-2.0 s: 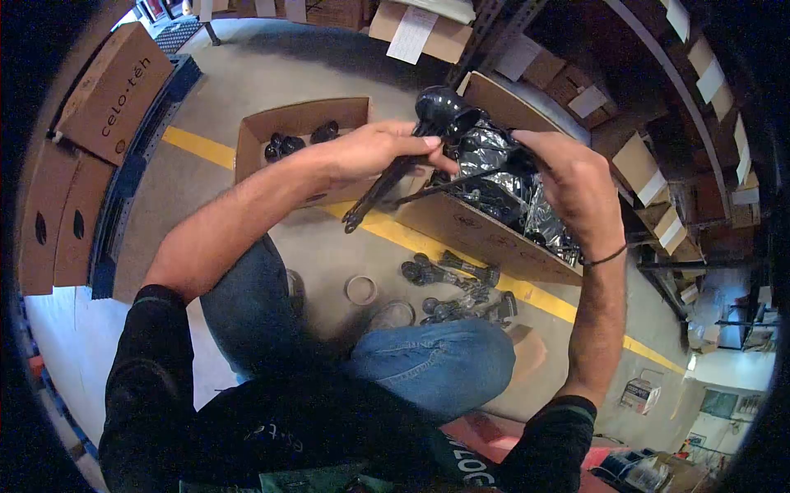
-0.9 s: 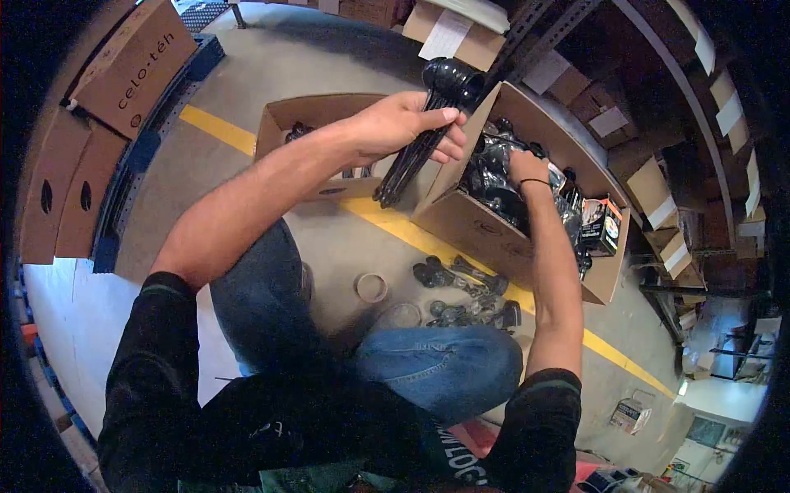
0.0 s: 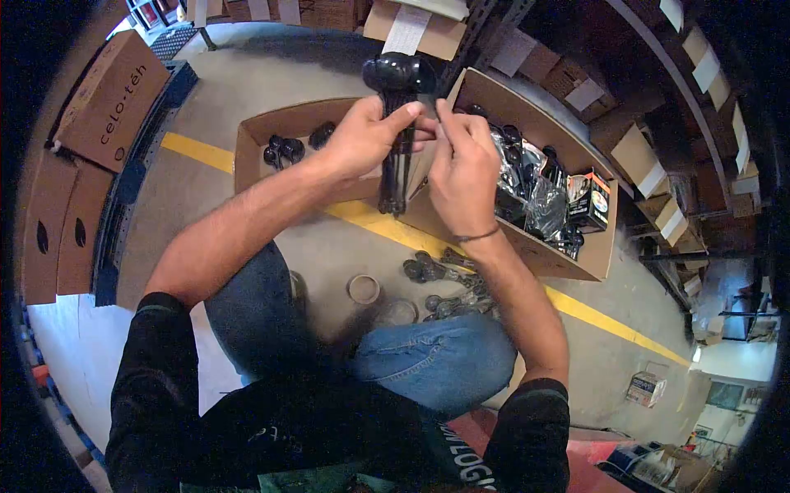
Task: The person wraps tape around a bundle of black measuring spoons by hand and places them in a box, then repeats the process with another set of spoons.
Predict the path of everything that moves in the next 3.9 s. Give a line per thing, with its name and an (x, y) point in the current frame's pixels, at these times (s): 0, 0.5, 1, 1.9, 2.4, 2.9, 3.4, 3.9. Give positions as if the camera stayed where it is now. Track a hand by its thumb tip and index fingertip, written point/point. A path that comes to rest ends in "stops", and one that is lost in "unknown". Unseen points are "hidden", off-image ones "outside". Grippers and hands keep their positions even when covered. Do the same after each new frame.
bundle of black measuring spoons: (397, 123) (387, 116) (395, 124) (403, 117) (396, 126) (391, 125) (408, 142) (387, 103)
left hand: (421, 103)/(428, 121) (404, 93)/(411, 97) (415, 102)/(425, 112) (422, 102)/(433, 109) (416, 105)/(430, 112) (416, 99)/(427, 109) (437, 130)/(446, 120) (411, 80)/(426, 78)
right hand: (442, 131)/(441, 106) (464, 117)/(455, 115) (520, 136)/(515, 143) (461, 101)/(441, 132) (430, 103)/(420, 144) (523, 174)/(534, 175) (448, 112)/(453, 112) (391, 150)/(392, 150)

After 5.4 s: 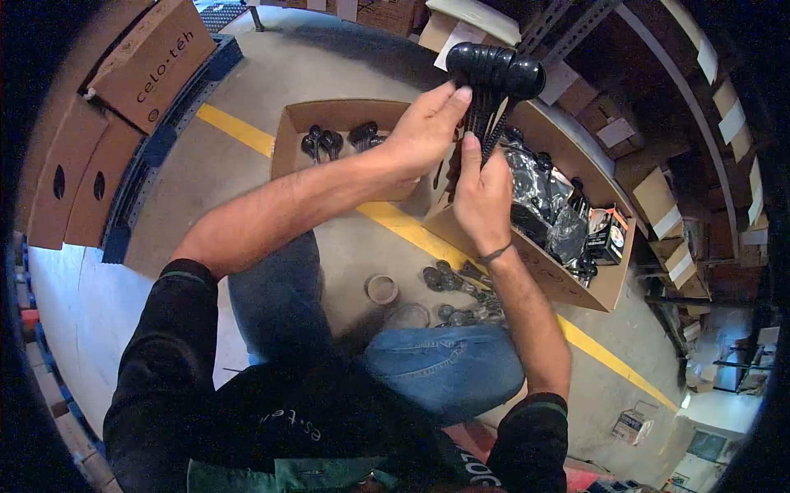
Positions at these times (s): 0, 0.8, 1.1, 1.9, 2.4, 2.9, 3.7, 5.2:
bundle of black measuring spoons: (484, 111) (467, 111) (469, 117) (466, 119) (460, 113) (473, 119) (454, 119) (459, 140)
left hand: (471, 84)/(490, 102) (494, 112)/(500, 120) (491, 107)/(507, 113) (488, 114)/(496, 117) (485, 103)/(496, 112) (496, 116)/(499, 138) (483, 113)/(486, 132) (492, 115)/(495, 137)
right hand: (472, 136)/(466, 139) (458, 147)/(464, 153) (489, 141)/(483, 148) (496, 139)/(505, 136) (521, 132)/(503, 137) (517, 137)/(491, 166) (510, 132)/(506, 144) (449, 188)/(426, 195)

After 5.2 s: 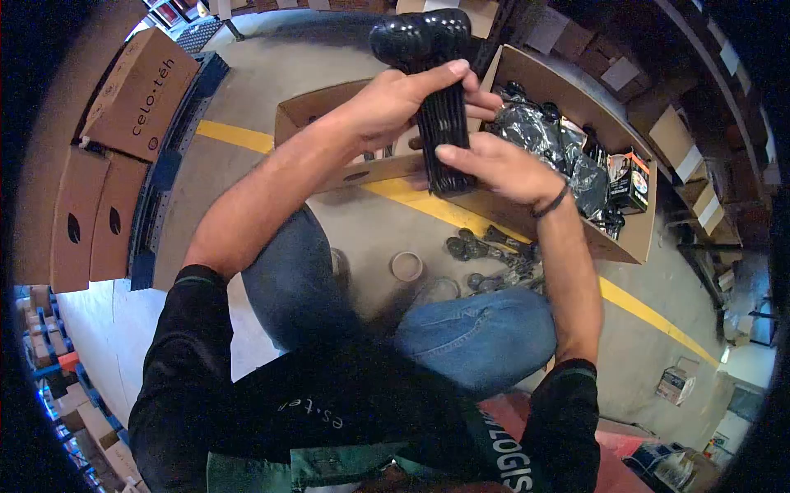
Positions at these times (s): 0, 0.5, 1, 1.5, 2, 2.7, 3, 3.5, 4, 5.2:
bundle of black measuring spoons: (437, 96) (417, 78) (418, 71) (411, 72) (419, 73) (416, 69) (425, 83) (430, 89) (454, 128) (409, 119)
left hand: (463, 62)/(476, 86) (441, 49)/(456, 62) (439, 44)/(451, 54) (426, 35)/(448, 49) (437, 39)/(461, 57) (434, 39)/(450, 54) (446, 49)/(462, 67) (453, 56)/(469, 79) (420, 110)/(409, 40) (429, 137)/(398, 144)
right hand: (438, 149)/(419, 161) (453, 150)/(442, 149) (454, 138)/(453, 132) (445, 124)/(426, 136) (426, 145)/(430, 147) (426, 140)/(432, 144) (433, 115)/(402, 137) (420, 142)/(406, 155) (459, 166)/(459, 180) (425, 270)/(424, 261)

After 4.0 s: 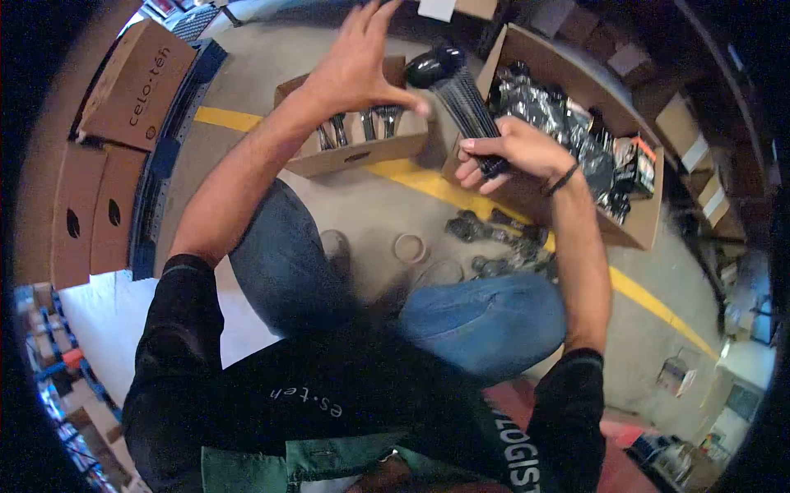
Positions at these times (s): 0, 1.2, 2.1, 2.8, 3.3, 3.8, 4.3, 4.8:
bundle of black measuring spoons: (459, 105) (412, 97) (419, 29) (439, 58) (427, 64) (439, 93) (451, 84) (483, 79)
roll of clear tape: (410, 248) (410, 246) (507, 57) (506, 101) (561, 110) (469, 105) (476, 98) (525, 108)
left hand: (424, 86)/(412, 16) (433, 114)/(401, 122) (486, 73)/(479, 45) (474, 96)/(465, 97) (473, 80)/(480, 66) (447, 126)/(438, 91) (467, 128)/(442, 81) (485, 82)/(489, 86)
right hand: (465, 143)/(465, 158) (429, 252)/(427, 243) (515, 97)/(525, 91) (500, 98)/(501, 74) (553, 86)/(554, 86) (458, 83)/(468, 88) (458, 75)/(479, 87) (495, 75)/(509, 81)

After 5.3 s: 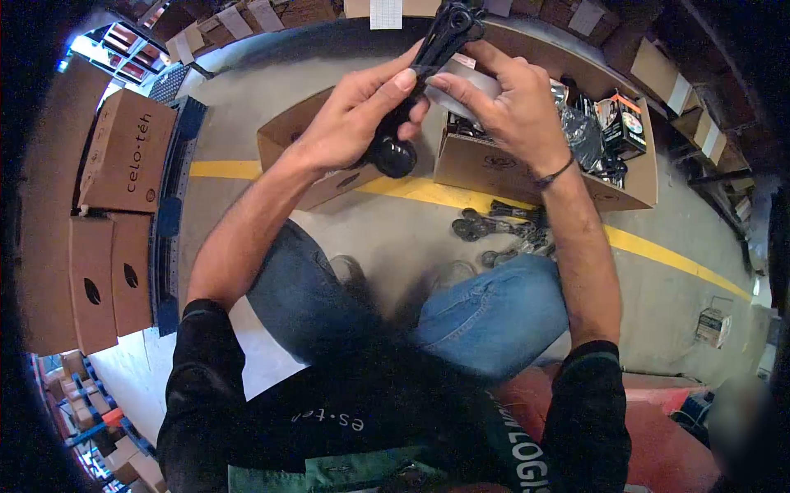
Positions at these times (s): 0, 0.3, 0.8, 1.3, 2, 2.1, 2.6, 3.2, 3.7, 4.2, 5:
bundle of black measuring spoons: (420, 80) (416, 108) (425, 94) (401, 52) (404, 62) (411, 62) (386, 79) (385, 92) (390, 103) (319, 88) (342, 93)
roll of clear tape: (463, 89) (467, 113) (461, 114) (443, 74) (444, 83) (441, 82) (451, 72) (442, 73) (441, 87) (469, 52) (475, 35)
left hand: (413, 78)/(435, 50) (416, 86)/(430, 50) (415, 89)/(404, 62) (397, 66)/(394, 47) (416, 78)/(404, 72) (413, 77)/(401, 76) (419, 69)/(393, 72) (423, 69)/(407, 68) (425, 89)/(409, 84) (330, 33)/(325, 43) (358, 66)/(370, 50)
right hand: (439, 84)/(449, 52) (438, 104)/(440, 56) (435, 92)/(437, 74) (426, 93)/(443, 59) (442, 85)/(447, 82) (436, 88)/(444, 82) (431, 85)/(447, 87) (427, 85)/(438, 87) (426, 102)/(437, 109) (457, 50)/(461, 47) (459, 54)/(458, 30)

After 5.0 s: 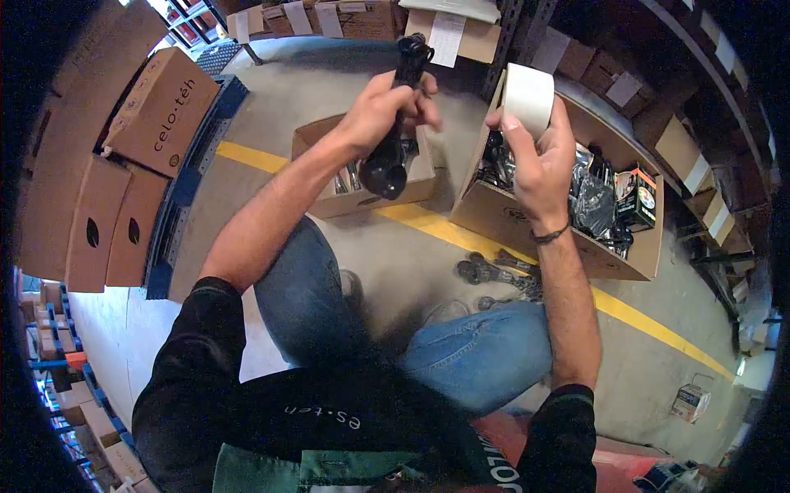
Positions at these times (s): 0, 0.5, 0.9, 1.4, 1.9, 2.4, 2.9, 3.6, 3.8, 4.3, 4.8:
bundle of black measuring spoons: (397, 121) (327, 98) hidden hidden hidden (350, 160) stops
roll of clear tape: (527, 99) (522, 107) (535, 112) (579, 223) (422, 284) stops
bunch of loose black measuring spoons: hidden hidden hidden hidden hidden (595, 234) (615, 205) (627, 188) (605, 188) (560, 182) (557, 164)
black measuring spoon: hidden hidden hidden hidden hidden (535, 128) (553, 146) (545, 141) (551, 138) (554, 136) (540, 145)
left hand: (418, 101)/(431, 88) (349, 87)/(338, 82) (338, 153)/(350, 134) (511, 157)/(521, 142) (495, 155)/(488, 154) (527, 133)/(528, 120) (535, 140)/(532, 151) (545, 154)/(547, 157) (555, 142)/(562, 154) (559, 157)/(559, 162) (553, 158)/(544, 167)
right hand: (511, 116)/(515, 92) (506, 122)/(505, 98) (524, 124)/(525, 108) (605, 241)/(598, 214) (434, 280)/(433, 272) (594, 249)/(605, 239) (628, 219)/(629, 233) (627, 198)/(615, 200) (612, 205)/(597, 199) (561, 189)/(545, 196) (546, 191)/(539, 211)

